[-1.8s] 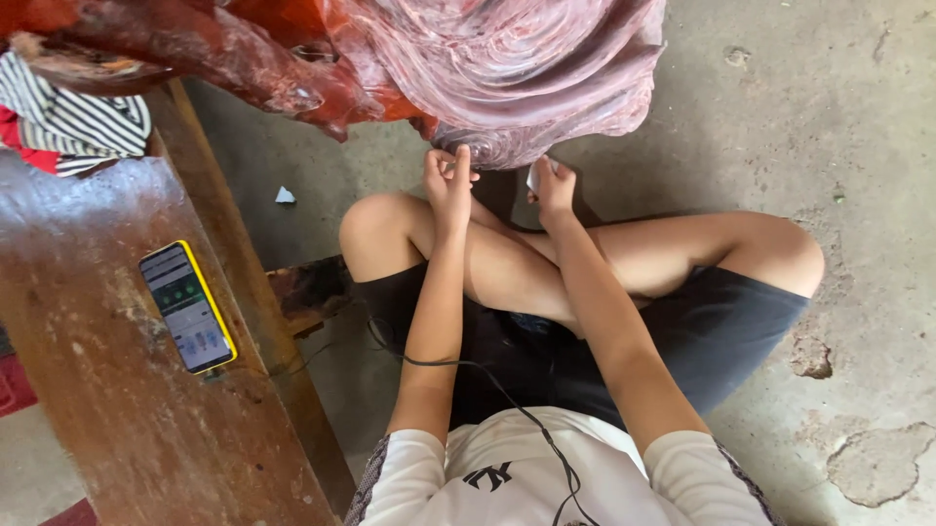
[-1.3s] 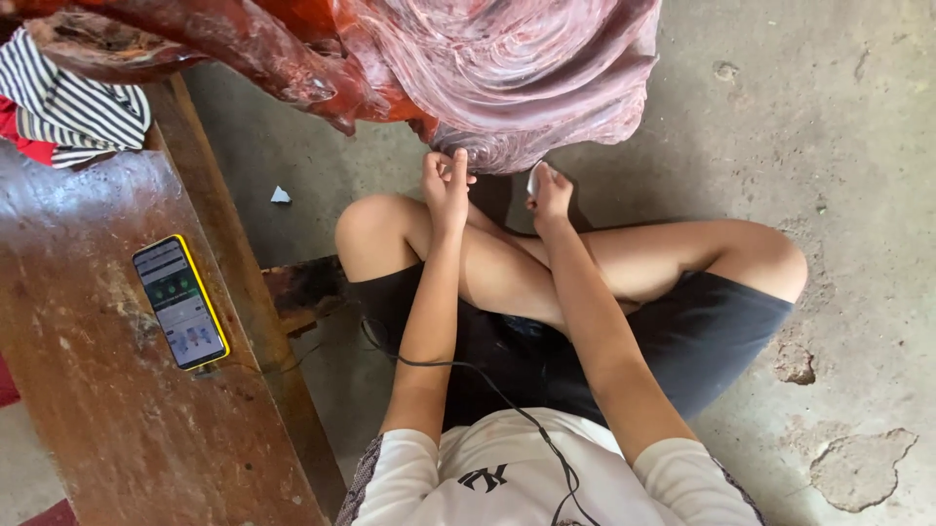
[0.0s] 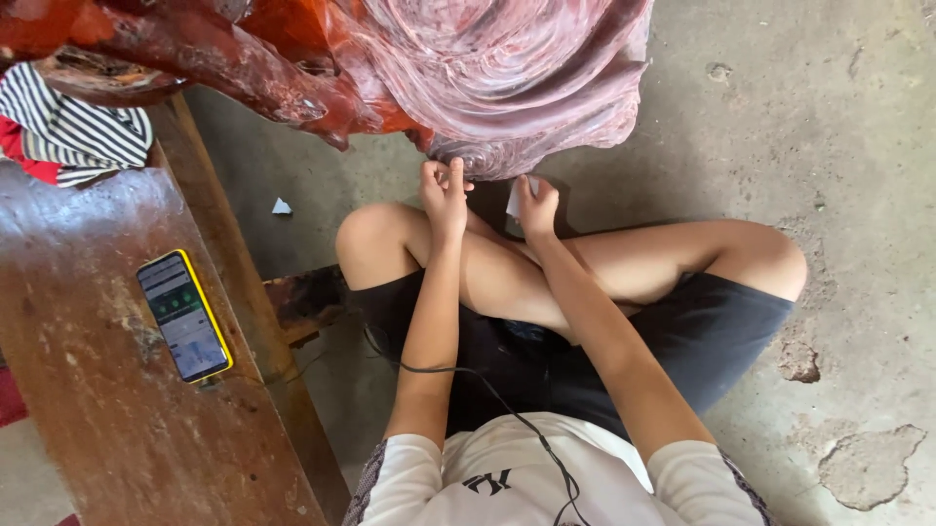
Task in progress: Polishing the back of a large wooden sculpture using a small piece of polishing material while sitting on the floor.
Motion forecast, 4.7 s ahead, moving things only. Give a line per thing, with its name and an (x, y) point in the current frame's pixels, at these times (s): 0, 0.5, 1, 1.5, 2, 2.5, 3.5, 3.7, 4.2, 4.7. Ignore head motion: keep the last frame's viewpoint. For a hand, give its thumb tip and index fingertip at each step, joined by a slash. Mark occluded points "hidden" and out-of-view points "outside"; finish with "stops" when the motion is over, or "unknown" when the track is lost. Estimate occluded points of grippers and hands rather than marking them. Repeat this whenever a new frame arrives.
small grey-white sandpaper piece: (518, 199) (516, 198) (520, 198) (520, 196) (507, 190) (507, 191) (508, 193) (488, 188) (494, 188) (508, 192)
left hand: (456, 161)/(452, 173) (457, 162)/(452, 171) (459, 161)/(454, 171) (459, 160)/(455, 171) (463, 161)/(458, 173) (542, 206)/(524, 189) (497, 177)/(492, 187) (474, 178)/(471, 189) (474, 179)/(472, 187) (496, 181)/(498, 187)
right hand: (522, 175)/(518, 195) (526, 173)/(516, 191) (528, 175)/(528, 180) (515, 183)/(522, 181) (505, 186)/(510, 187) (524, 218)/(529, 199) (561, 230)/(549, 217) stops

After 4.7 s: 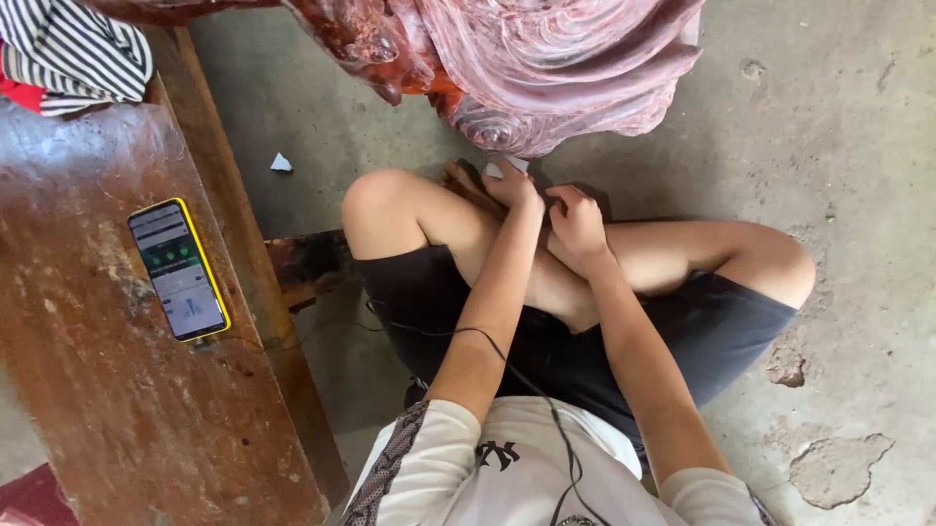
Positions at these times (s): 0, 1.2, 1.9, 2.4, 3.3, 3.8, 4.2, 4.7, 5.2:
left hand: (493, 154)/(495, 160) (502, 156)/(499, 162) (488, 150)/(485, 156) (508, 159)/(507, 163) (498, 153)/(494, 162) (492, 153)/(496, 163) (517, 153)/(515, 160) (499, 156)/(499, 167) (501, 155)/(505, 164)

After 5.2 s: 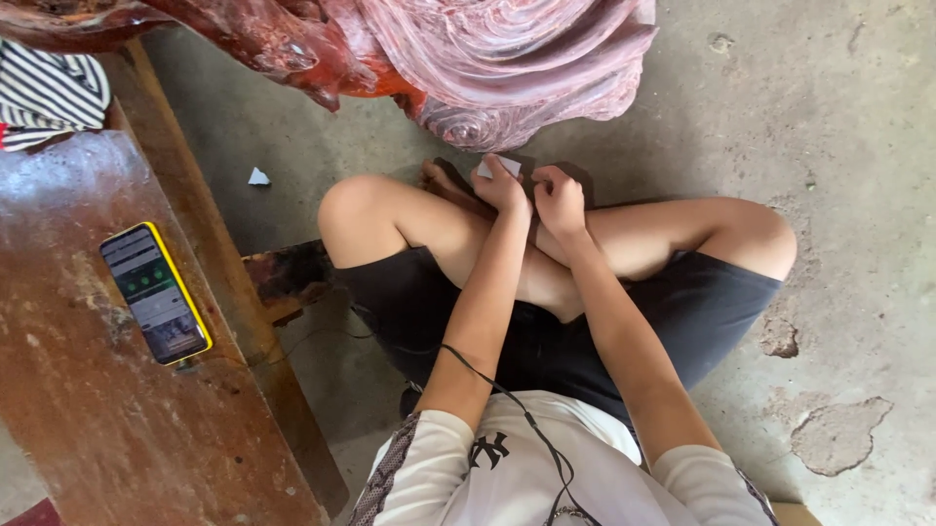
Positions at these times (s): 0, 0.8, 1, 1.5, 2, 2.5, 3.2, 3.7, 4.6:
small grey-white sandpaper piece: (499, 168) (497, 167) (507, 166) (496, 167) (508, 164) (496, 163) (505, 162) (519, 159) (493, 160)
left hand: (486, 153)/(490, 161) (484, 150)/(491, 160) (499, 148)/(501, 157) (487, 148)/(490, 157) (501, 147)/(501, 158) (485, 149)/(485, 157) (493, 144)/(493, 152) (512, 144)/(512, 146) (481, 139)/(479, 146)

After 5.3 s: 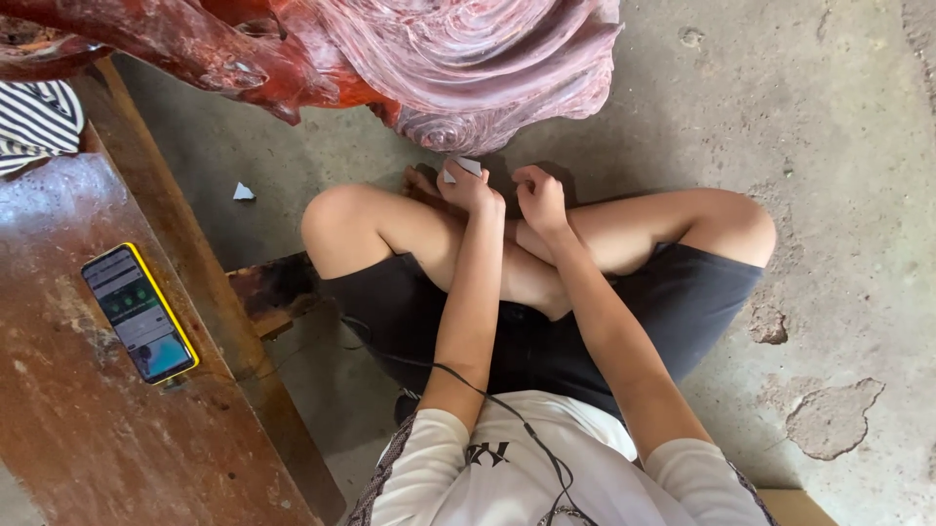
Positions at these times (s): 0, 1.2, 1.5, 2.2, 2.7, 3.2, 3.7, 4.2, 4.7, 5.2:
small grey-white sandpaper piece: (462, 169) (475, 169) (474, 168) (469, 166) (466, 167) (470, 170) (471, 169) (483, 169) (513, 174) (507, 199)
left hand: (447, 159)/(447, 162) (459, 151)/(457, 162) (462, 149)/(460, 159) (456, 152)/(456, 161) (450, 149)/(447, 159) (455, 154)/(452, 165) (454, 149)/(451, 159) (468, 148)/(472, 156) (510, 170)/(512, 163) (493, 212)/(495, 187)
right hand: (527, 186)/(513, 175) (528, 184)/(515, 174) (527, 185)/(514, 174) (526, 186)/(513, 176) (520, 185)/(508, 174) (522, 186)/(511, 175) (523, 185)/(511, 174) (517, 187)/(511, 176) (525, 168)/(522, 152) (511, 187)/(498, 185)

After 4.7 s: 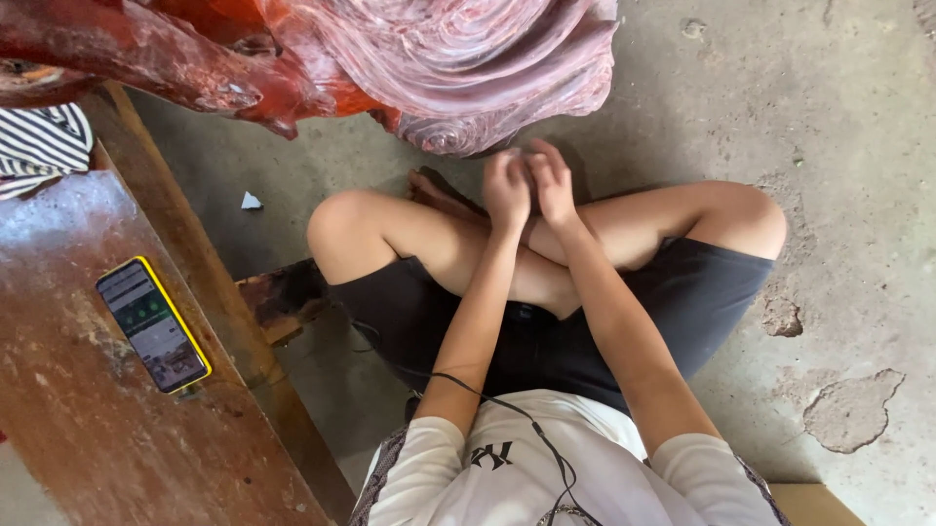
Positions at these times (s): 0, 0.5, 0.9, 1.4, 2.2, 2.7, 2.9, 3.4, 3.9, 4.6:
small grey-white sandpaper piece: (521, 165) (516, 191) (509, 177) (494, 174) (493, 180) (493, 172) (485, 175) (480, 175) (482, 173) (504, 180)
left hand: (517, 161)/(519, 154) (502, 204)/(504, 179) (493, 193)/(487, 196) (476, 178)/(477, 188) (477, 181)/(480, 195) (481, 176)/(482, 179) (467, 174)/(469, 175) (464, 171)/(450, 173) (461, 167)/(468, 171) (496, 172)/(500, 172)
right hand: (533, 158)/(529, 143) (520, 179)/(506, 177) (508, 161)/(508, 168) (499, 165)/(497, 178) (500, 164)/(503, 177) (502, 156)/(510, 161) (502, 162)/(502, 170) (496, 168)/(495, 170) (499, 164)/(498, 170) (521, 184)/(527, 174)

